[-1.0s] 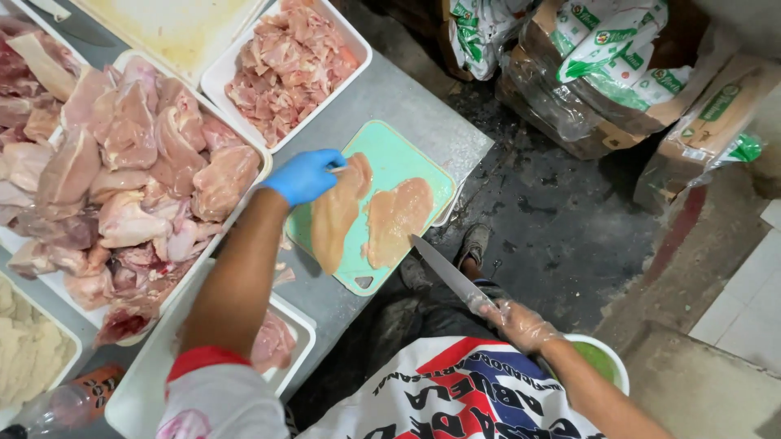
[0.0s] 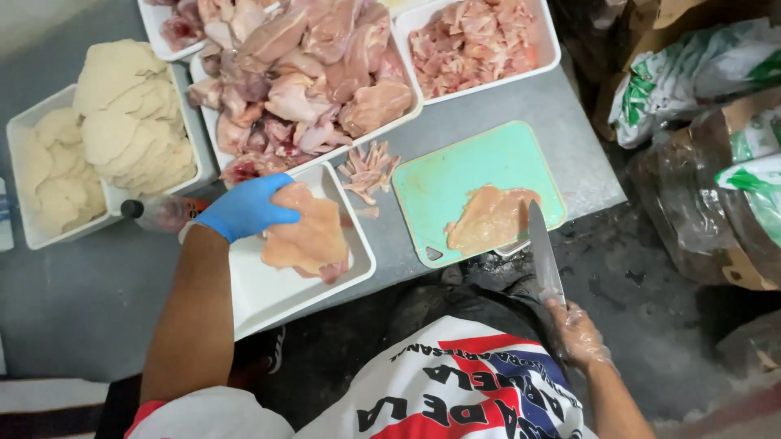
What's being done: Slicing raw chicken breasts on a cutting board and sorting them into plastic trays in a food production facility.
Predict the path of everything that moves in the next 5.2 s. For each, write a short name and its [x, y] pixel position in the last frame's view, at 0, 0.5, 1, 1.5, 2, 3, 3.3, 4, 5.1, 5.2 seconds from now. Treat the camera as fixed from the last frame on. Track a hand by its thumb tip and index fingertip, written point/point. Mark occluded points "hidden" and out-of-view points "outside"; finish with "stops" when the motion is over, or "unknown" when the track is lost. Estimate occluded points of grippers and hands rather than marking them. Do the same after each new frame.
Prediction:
long kitchen knife: [545, 259] [576, 279] [589, 317] [585, 258] [596, 290] [668, 276] [690, 254] [672, 260] [474, 224] [495, 207]
raw chicken fillet with fatty tip: [491, 219] [510, 221] [478, 228] [462, 199] [462, 193] [466, 199] stops
small white scrap tray: [512, 248] [512, 248] [512, 248] [512, 248] [512, 248] [512, 248] [560, 220] [578, 226] hidden hidden
left hand: [289, 214]/[293, 203] [494, 218]/[519, 194] [488, 213]/[499, 211] [424, 243]/[435, 232] [473, 221]/[469, 220] [559, 264]/[567, 258] [577, 227]/[585, 227] [505, 214]/[500, 199] [442, 218]/[429, 198] [444, 217]/[430, 200]
right hand: [548, 295]/[553, 308] [575, 320]/[584, 326] [580, 356]/[573, 363] [584, 301]/[585, 305] [590, 333]/[597, 345] [675, 322]/[673, 333] [697, 299]/[696, 308] [686, 303]/[681, 314] [500, 252]/[513, 254] [510, 236]/[526, 244]

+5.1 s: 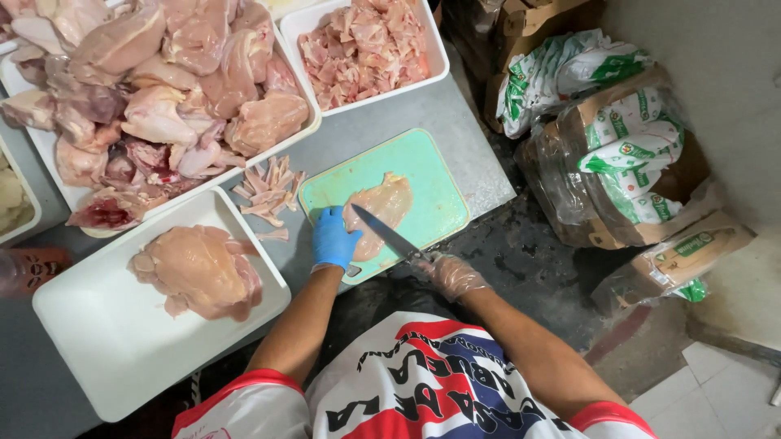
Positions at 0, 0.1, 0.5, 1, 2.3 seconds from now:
long kitchen knife: [390, 237] [409, 218] [417, 210] [404, 182] [394, 181]
left hand: [358, 232]/[342, 213] [360, 231]/[344, 214] [359, 227]/[348, 220] [377, 229]/[372, 216] [379, 224]/[360, 201]
right hand: [418, 262]/[430, 261] [425, 246]/[440, 249] [435, 239]/[456, 235] [444, 165]/[466, 175] [435, 171]/[438, 164]

